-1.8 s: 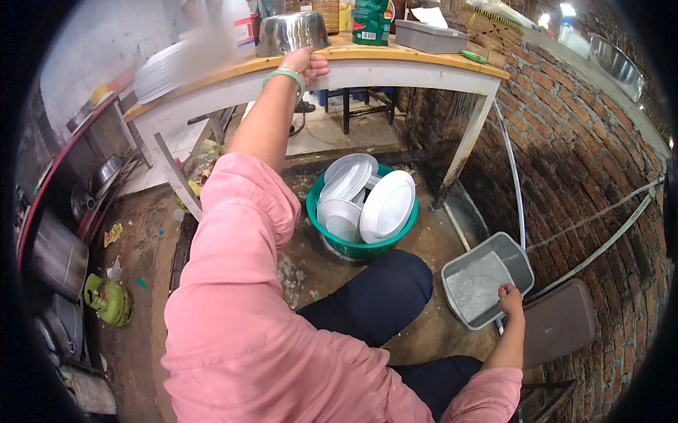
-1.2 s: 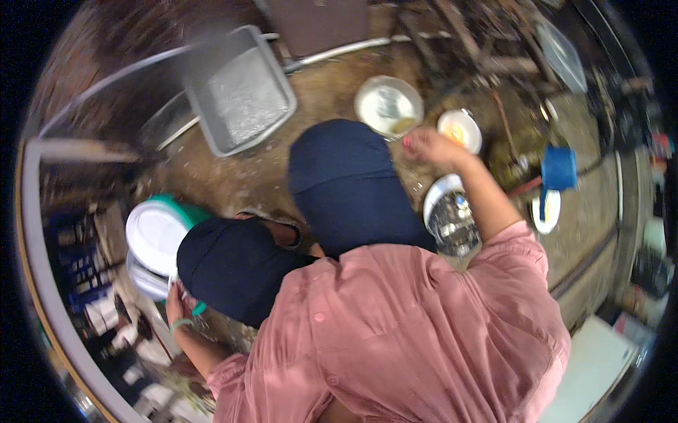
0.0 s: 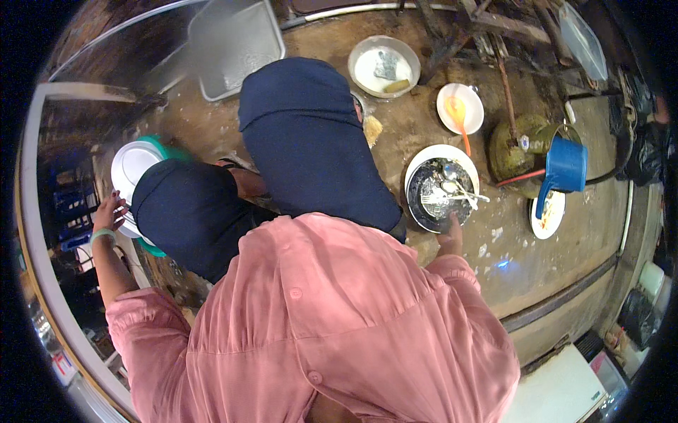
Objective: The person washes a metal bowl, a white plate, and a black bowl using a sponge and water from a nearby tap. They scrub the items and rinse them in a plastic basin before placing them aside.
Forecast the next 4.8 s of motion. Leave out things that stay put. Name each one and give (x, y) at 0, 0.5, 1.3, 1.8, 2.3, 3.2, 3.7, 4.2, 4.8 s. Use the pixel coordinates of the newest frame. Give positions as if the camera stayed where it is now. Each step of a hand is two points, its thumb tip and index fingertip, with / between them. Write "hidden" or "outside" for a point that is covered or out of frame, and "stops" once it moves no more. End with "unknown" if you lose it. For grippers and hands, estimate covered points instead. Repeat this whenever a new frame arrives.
stack of dirty plates with cutlery: (441, 190) (429, 184) (340, 161) (262, 145) stops
white plate: (548, 214) (548, 214) (548, 214) (548, 214) (548, 214) (548, 214) (548, 220) (514, 231) (467, 228)
shallow black bowl: hidden hidden hidden hidden hidden hidden hidden (495, 211) (454, 194)
left hand: (113, 192)/(118, 193) (118, 207)/(123, 204) (134, 255)/(138, 253) (138, 174)/(144, 169) (155, 187)/(162, 183) (104, 219)/(108, 222) (67, 233)/(69, 240) (92, 223)/(95, 230) (127, 223)/(129, 227)
right hand: (450, 212)/(448, 209) (445, 206)/(443, 202) (372, 163)/(374, 162) (441, 249)/(443, 249) (437, 212)/(438, 210) (525, 226)/(518, 220) (526, 223)/(522, 219) (488, 249)/(487, 245) (466, 254)/(469, 250)

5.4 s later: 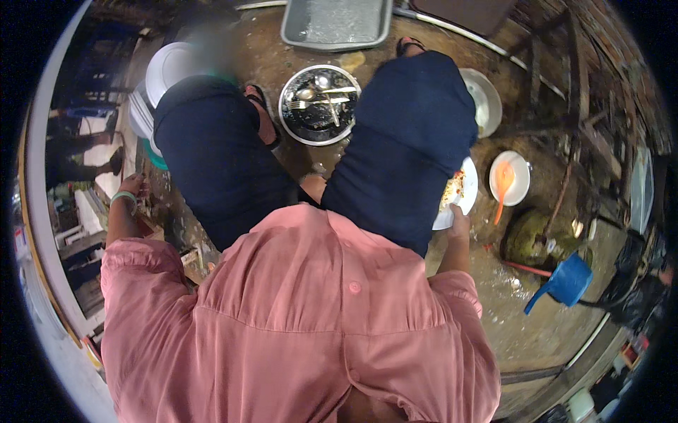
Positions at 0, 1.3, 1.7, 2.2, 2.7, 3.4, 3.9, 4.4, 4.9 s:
white plate: (453, 194) (321, 103) (321, 103) (321, 103) (326, 105) (321, 109) (327, 109) (326, 104) (316, 98)
left hand: (141, 174)/(144, 175) (115, 154)/(117, 149) outside (319, 107)/(318, 104) (320, 79)/(317, 73) (304, 93)/(299, 93) (315, 92)/(312, 82) (318, 83)/(314, 78) (300, 78)/(301, 82)
right hand: (451, 206)/(455, 198) (441, 156)/(440, 151) (522, 49)/(521, 59) (361, 31)/(363, 38) (326, 39)/(326, 44) (358, 28)/(363, 33) (315, 46)/(319, 53) (313, 46)/(320, 57) (314, 51)/(320, 61)

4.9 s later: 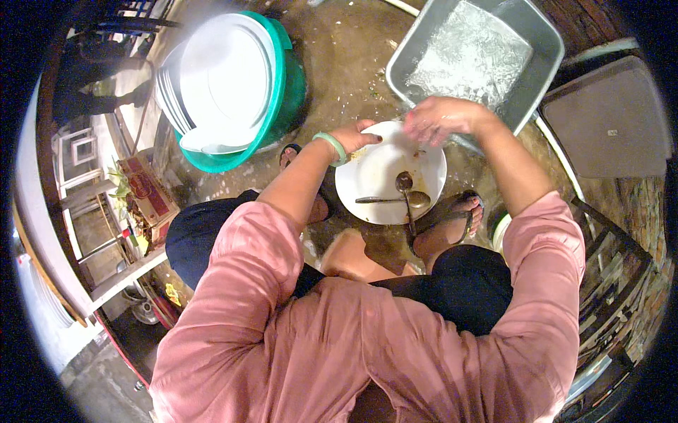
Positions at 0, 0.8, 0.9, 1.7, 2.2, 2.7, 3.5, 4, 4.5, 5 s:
white plate: (390, 172) (354, 137) (356, 136) (395, 160) (394, 158) (434, 171) (491, 175) (529, 182) (555, 181) (500, 205)
soapy green sponge: hidden hidden hidden hidden hidden (527, 240) (519, 228) (524, 193) (563, 187) (512, 172)
left hand: (381, 138)/(378, 133) (324, 123)/(326, 120) (325, 123)/(329, 121) (390, 134)/(384, 132) (383, 131)/(380, 127) (434, 143)/(430, 136) (479, 156)/(478, 152) (519, 153)/(519, 154) (544, 144)/(539, 145) (490, 165)/(486, 164)
right hand: (414, 118)/(413, 127) (389, 93)/(380, 92) (421, 86)/(413, 85) (473, 86)/(468, 89) (467, 127)/(463, 116) (496, 279)/(497, 278) (502, 232)/(517, 223) (543, 201)/(543, 193) (558, 181)/(576, 171) (512, 171)/(525, 157)

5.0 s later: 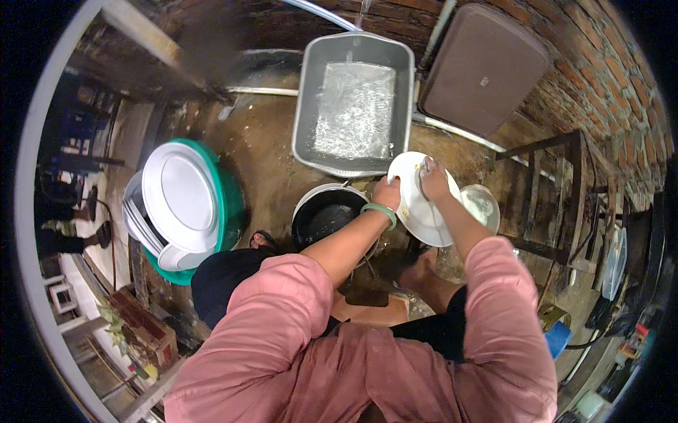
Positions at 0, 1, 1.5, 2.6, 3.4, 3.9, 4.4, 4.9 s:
gray plastic basin: (354, 104) (354, 104) (354, 104) (354, 104) (300, 111) (288, 112) (298, 106) (300, 107)
white plate: (425, 199) (395, 216) (384, 209) (389, 176) (388, 204) (397, 208) (401, 203) (419, 185)
soapy green sponge: (426, 171) (392, 177) (375, 166) (379, 153) (379, 155) (376, 128) (390, 109) (415, 162)
left hand: (399, 176)/(398, 178) (383, 202)/(380, 196) (371, 198)/(369, 192) (357, 166)/(357, 171) (376, 188)/(377, 188) (378, 194)/(378, 196) (380, 192)/(379, 194) (379, 170)/(378, 179)
right hand: (424, 170)/(429, 154) (386, 157)/(387, 157) (372, 144)/(370, 146) (365, 126)/(370, 126) (369, 125)/(372, 135) (361, 98)/(365, 111) (369, 84)/(382, 89) (406, 148)/(416, 140)

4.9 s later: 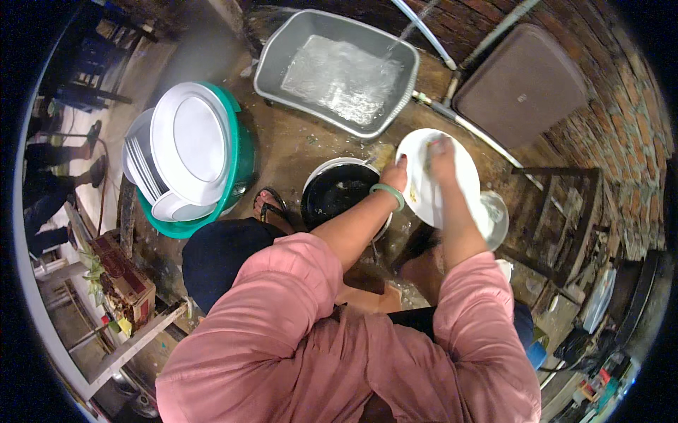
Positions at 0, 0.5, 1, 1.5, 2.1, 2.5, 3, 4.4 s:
white plate: (436, 178) (444, 189) (452, 190) (450, 185) (444, 179) (461, 177) (445, 198) (436, 195)
soapy green sponge: (435, 154) (443, 158) (434, 145) (436, 166) (416, 195) (517, 168) (477, 154) (439, 141)
left hand: (402, 155)/(397, 163) (404, 157)/(408, 157) (408, 153)/(411, 158) (415, 159)/(413, 169) (411, 149)/(418, 161) (423, 146)/(418, 144) (439, 174)/(437, 176) (427, 171)/(425, 169)
right hand: (431, 139)/(440, 133) (435, 156)/(442, 133) (429, 155)/(434, 128) (432, 176)/(438, 154) (416, 199)/(413, 173) (503, 161)/(504, 163) (472, 151)/(471, 140) (435, 144)/(445, 132)

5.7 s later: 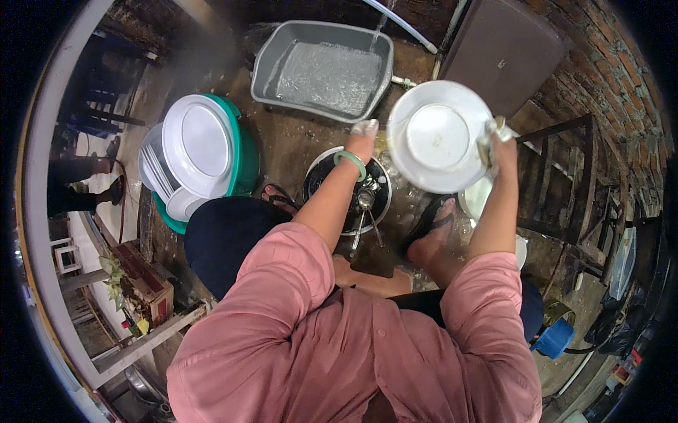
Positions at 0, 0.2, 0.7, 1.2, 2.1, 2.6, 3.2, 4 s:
white plate: (441, 136) (449, 107) (440, 145) stops
shallow black bowl: (347, 191) (347, 191) (352, 187) (352, 184) (385, 155) (396, 169) (380, 162) (399, 185)
soapy green sponge: (495, 137) (465, 120) (482, 160) (489, 189) (382, 179) (410, 177) (401, 173) (416, 145)
left hand: (371, 124)/(366, 125) (334, 153)/(320, 147) (325, 185)/(307, 177) (322, 179)/(313, 170) (353, 128)/(362, 134) (365, 140)/(366, 148) (361, 131)/(364, 141) (378, 142)/(378, 146)
right hand: (485, 125)/(487, 125) (464, 131)/(467, 120) (470, 165)/(477, 174) (479, 191)/(490, 195) (382, 184)/(380, 164) (397, 182)/(400, 160) (396, 182)/(393, 166) (403, 157)/(414, 141)

